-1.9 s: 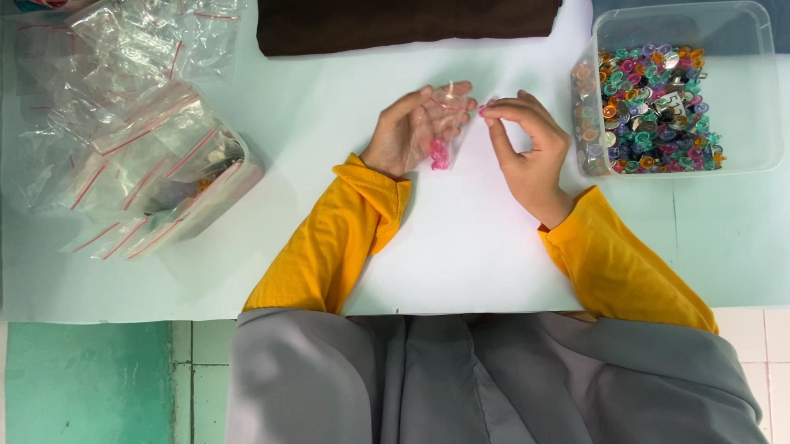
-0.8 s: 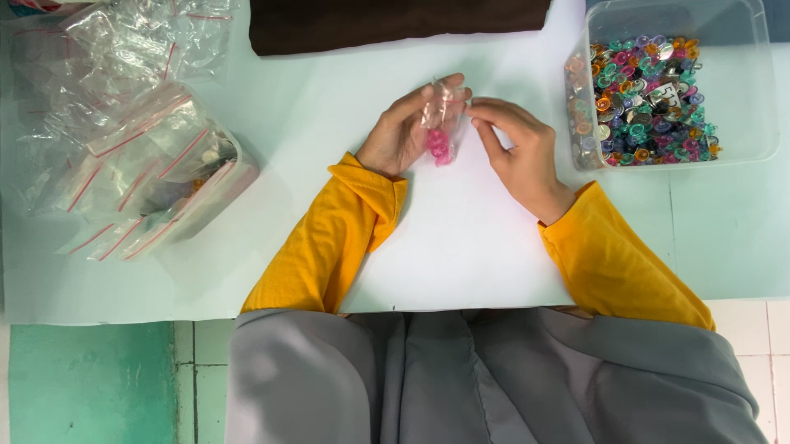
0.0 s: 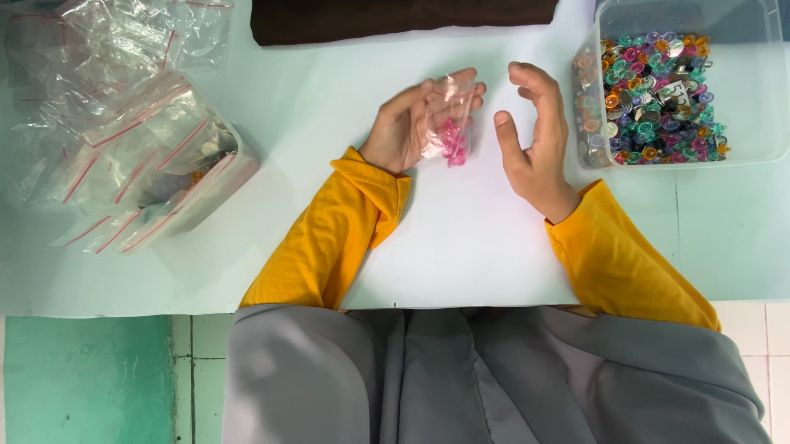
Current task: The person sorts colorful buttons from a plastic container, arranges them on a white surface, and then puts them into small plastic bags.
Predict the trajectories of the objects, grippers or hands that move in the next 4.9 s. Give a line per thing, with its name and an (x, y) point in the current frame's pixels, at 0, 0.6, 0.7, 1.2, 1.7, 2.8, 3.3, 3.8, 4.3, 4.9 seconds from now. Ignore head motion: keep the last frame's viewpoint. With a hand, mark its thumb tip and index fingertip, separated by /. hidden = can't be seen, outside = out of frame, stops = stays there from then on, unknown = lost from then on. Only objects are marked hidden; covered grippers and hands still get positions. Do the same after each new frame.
small clear zip bag of pink buttons: (448, 120) (478, 92) (481, 89) (483, 97) (495, 75) (485, 70) (476, 67) (475, 72) (471, 75) (456, 65)
left hand: (433, 85)/(470, 75) (465, 109)/(473, 86) (466, 109)/(471, 95) (471, 118)/(473, 100) (478, 127)/(479, 103) (469, 116)/(470, 100) (460, 110)/(461, 94) (462, 112)/(466, 92) (452, 93)/(460, 88) (444, 101)/(443, 90)
right hand: (504, 112)/(515, 74) (476, 118)/(472, 121) (478, 117)/(476, 117) (480, 122)/(483, 114) (483, 110)/(487, 98) (478, 101)/(485, 90) (487, 108)/(475, 104) (478, 107)/(471, 111) (484, 103)/(478, 108) (479, 80)/(466, 94)

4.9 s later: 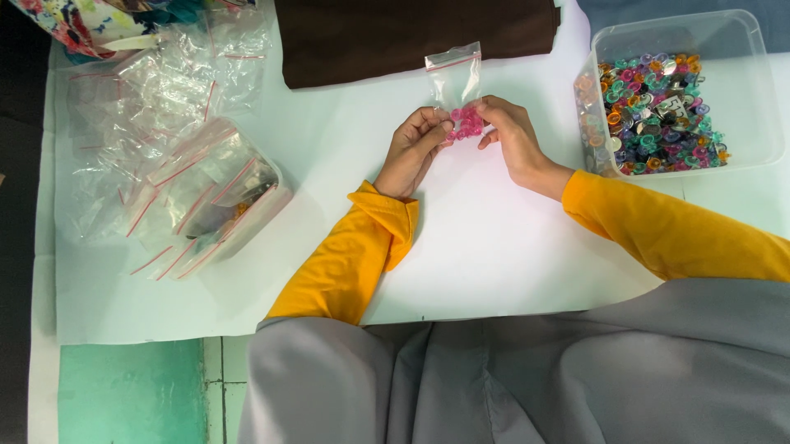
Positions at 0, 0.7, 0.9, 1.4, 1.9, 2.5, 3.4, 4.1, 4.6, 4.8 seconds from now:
small clear zip bag of pink buttons: (458, 92) (456, 92) (459, 95) (461, 99) (468, 106) (478, 108) (474, 97) (476, 100) (478, 92) (484, 97)
left hand: (449, 125)/(447, 115) (434, 116)/(440, 107) (433, 119)/(439, 110) (451, 135)/(449, 114) (452, 142)/(447, 115) (460, 149)/(461, 124) (457, 142)/(456, 120) (457, 140)/(451, 119) (451, 134)/(445, 119) (449, 135)/(444, 120)
right hand: (479, 104)/(469, 117) (471, 109)/(460, 109) (464, 113)/(459, 109) (469, 118)/(467, 117) (458, 135)/(462, 117) (462, 132)/(464, 118) (466, 128)/(462, 112) (463, 129)/(460, 111) (462, 129)/(460, 106) (460, 137)/(459, 107)

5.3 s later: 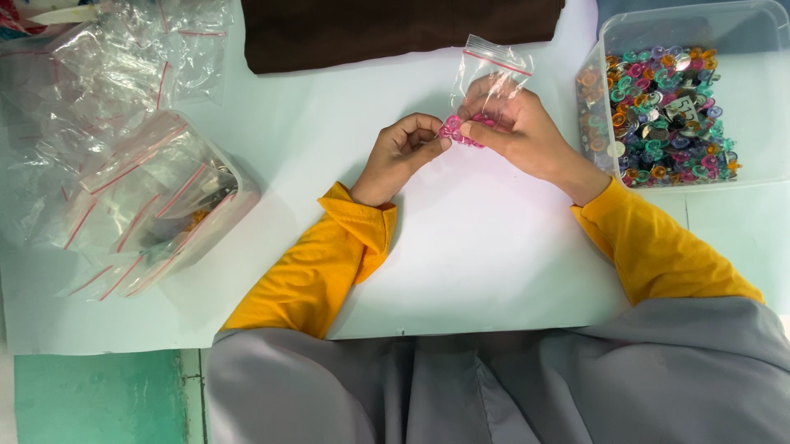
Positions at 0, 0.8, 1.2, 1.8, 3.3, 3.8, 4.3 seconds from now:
small clear zip bag of pink buttons: (486, 92) (485, 94) (485, 99) (463, 91) (441, 96) (432, 113) (442, 110)
left hand: (447, 141)/(445, 135) (441, 143)/(446, 142) (447, 137)/(442, 131) (433, 128)/(447, 127) (449, 141)/(444, 122) (459, 151)/(449, 139) (460, 147)/(447, 139)
right hand: (462, 128)/(468, 107) (457, 140)/(459, 115) (457, 135)/(461, 108) (456, 126)/(461, 99) (468, 118)/(461, 101) (451, 135)/(455, 119) (454, 129)/(454, 108)

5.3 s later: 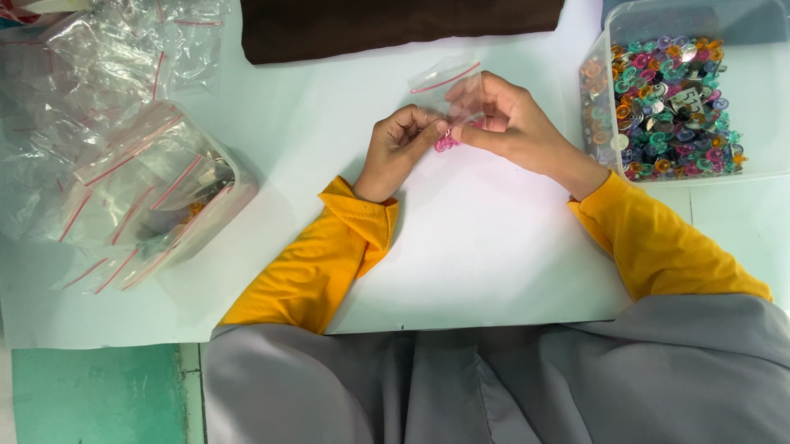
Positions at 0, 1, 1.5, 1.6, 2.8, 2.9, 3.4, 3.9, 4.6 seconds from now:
small clear zip bag of pink buttons: (448, 104) (476, 84) (475, 90) (475, 92) (478, 88) (477, 88) (464, 94) (455, 84) (441, 121)
left hand: (443, 127)/(438, 136) (453, 138)/(448, 130) (445, 133)/(449, 132) (445, 132)/(453, 132) (445, 130)/(447, 124) (444, 128)/(446, 125) (446, 128)/(447, 129) (435, 117)/(437, 115) (426, 106)/(432, 97)
right hand: (452, 132)/(452, 105) (455, 118)/(453, 110) (450, 117)/(450, 115) (448, 117)/(448, 119) (451, 109)/(456, 102) (451, 107)/(455, 105) (455, 109)/(455, 81) (460, 105)/(462, 96) (457, 126)/(453, 116)

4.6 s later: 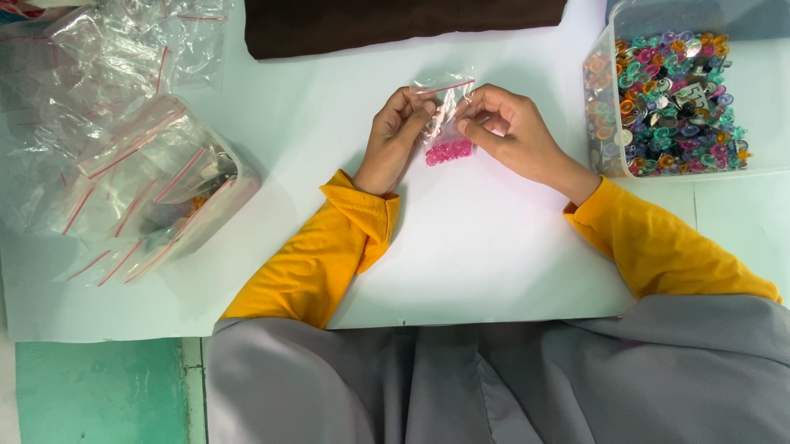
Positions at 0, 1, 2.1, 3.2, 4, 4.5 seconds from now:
small clear zip bag of pink buttons: (444, 118) (452, 120) (310, 162) (130, 190) (159, 190) (165, 199)
left hand: (429, 104)/(436, 95) (427, 109)/(417, 121) (248, 200)/(236, 191) (100, 319)/(100, 305) (117, 291)/(74, 294) (323, 195)/(316, 180)
right hand: (460, 124)/(456, 113) (473, 87)/(475, 89) (284, 193)/(272, 186) (64, 233)/(60, 220) (61, 216)/(32, 212) (341, 176)/(328, 159)

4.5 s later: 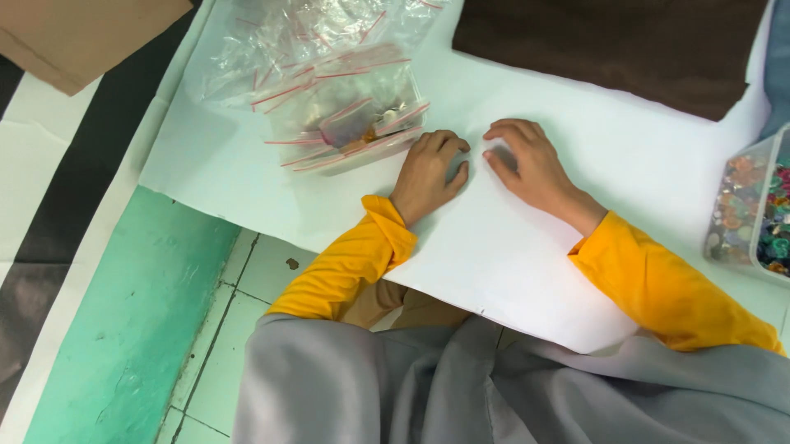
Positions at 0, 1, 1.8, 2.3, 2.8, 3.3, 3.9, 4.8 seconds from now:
left hand: (464, 164)/(466, 149) (750, 230)/(788, 201) outside outside (772, 217)/(769, 203) (786, 161)/outside (775, 172)/(783, 178) (631, 137)/(641, 136)
right hand: (489, 154)/(487, 136) outside outside outside (788, 222)/outside outside outside (658, 182)/(650, 177)

